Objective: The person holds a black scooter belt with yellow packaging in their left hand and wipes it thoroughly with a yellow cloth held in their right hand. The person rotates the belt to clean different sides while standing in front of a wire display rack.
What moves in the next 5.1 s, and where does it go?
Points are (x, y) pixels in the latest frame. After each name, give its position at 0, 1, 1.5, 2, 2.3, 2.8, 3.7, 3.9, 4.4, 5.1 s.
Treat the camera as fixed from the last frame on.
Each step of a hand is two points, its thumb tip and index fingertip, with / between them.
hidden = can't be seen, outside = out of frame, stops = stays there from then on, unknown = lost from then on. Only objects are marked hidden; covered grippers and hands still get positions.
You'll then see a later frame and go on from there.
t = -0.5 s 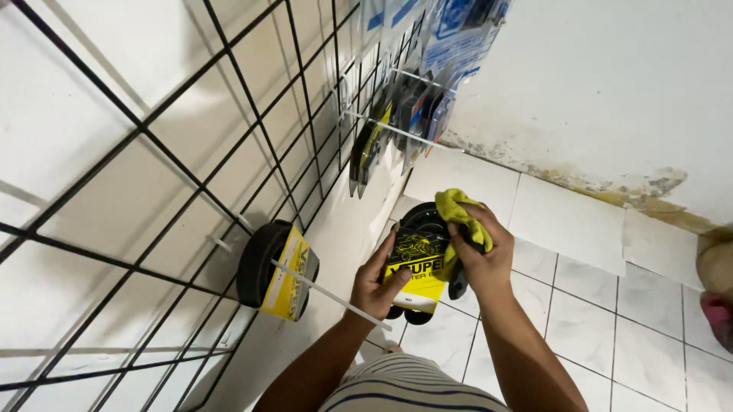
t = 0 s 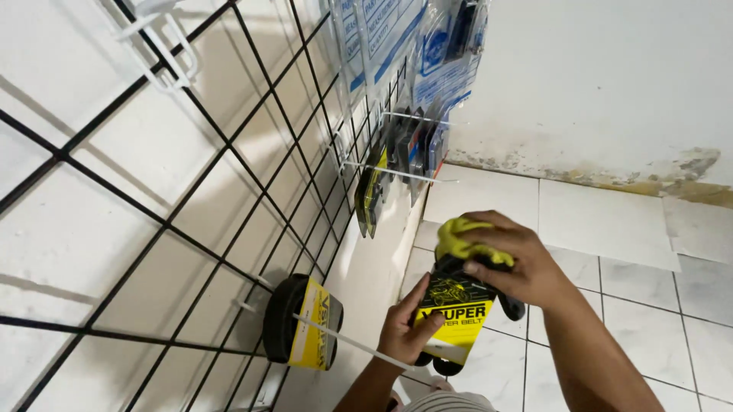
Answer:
black scooter belt in yellow sleeve: (455, 309) (465, 315) (462, 312) (459, 325) (462, 331) (448, 311) (461, 319) (457, 322) (460, 327) (447, 299)
yellow cleaning cloth: (470, 244) (505, 267) (506, 276) (497, 279) (488, 287) (478, 253) (505, 279) (490, 274) (498, 278) (492, 280)
left hand: (439, 321)/(428, 278) (450, 327)/(428, 281) (450, 325)/(425, 281) (442, 335)/(429, 287) (448, 337)/(444, 292) (437, 318)/(425, 277) (447, 328)/(434, 282) (442, 331)/(430, 286) (452, 339)/(438, 295) (442, 312)/(419, 269)
right hand: (465, 269)/(458, 244) (496, 287)/(496, 255) (494, 301)/(497, 261) (488, 284)/(474, 252) (474, 296)/(452, 280) (463, 266)/(455, 249) (534, 255)/(516, 269) (466, 293)/(460, 258) (476, 286)/(474, 263) (466, 296)/(475, 266)

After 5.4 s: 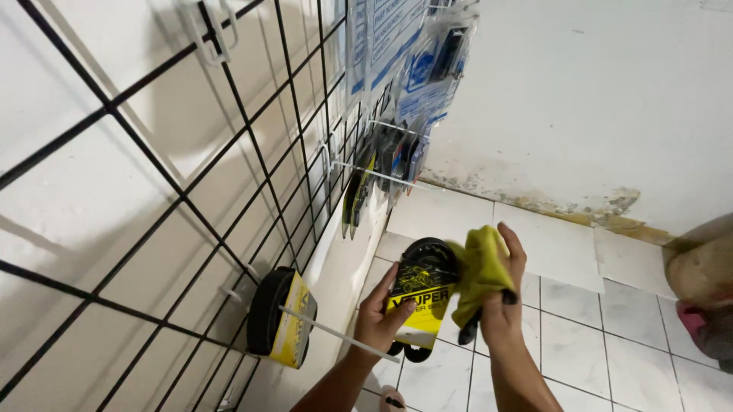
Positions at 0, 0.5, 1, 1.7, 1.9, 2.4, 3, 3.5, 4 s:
black scooter belt in yellow sleeve: (423, 298) (417, 298) (416, 296) (419, 308) (423, 311) (437, 317) (427, 304) (413, 289) (431, 317)
yellow cleaning cloth: (481, 271) (434, 259) (464, 284) (448, 271) (456, 280) (483, 289) (450, 268) (465, 290) (466, 272)
left hand: (412, 308)/(396, 266) (410, 308)/(394, 265) (407, 306)/(389, 264) (417, 324)/(399, 284) (420, 328)/(402, 288) (429, 333)/(410, 288) (420, 322)/(404, 281) (402, 307)/(380, 267) (424, 327)/(414, 283)
right hand: (495, 289)/(503, 226) (426, 284)/(424, 255) (463, 295)/(459, 269) (437, 284)/(441, 269) (446, 295)/(451, 274) (473, 306)/(474, 282) (449, 300)/(439, 270) (471, 300)/(462, 273) (461, 278)/(459, 251)

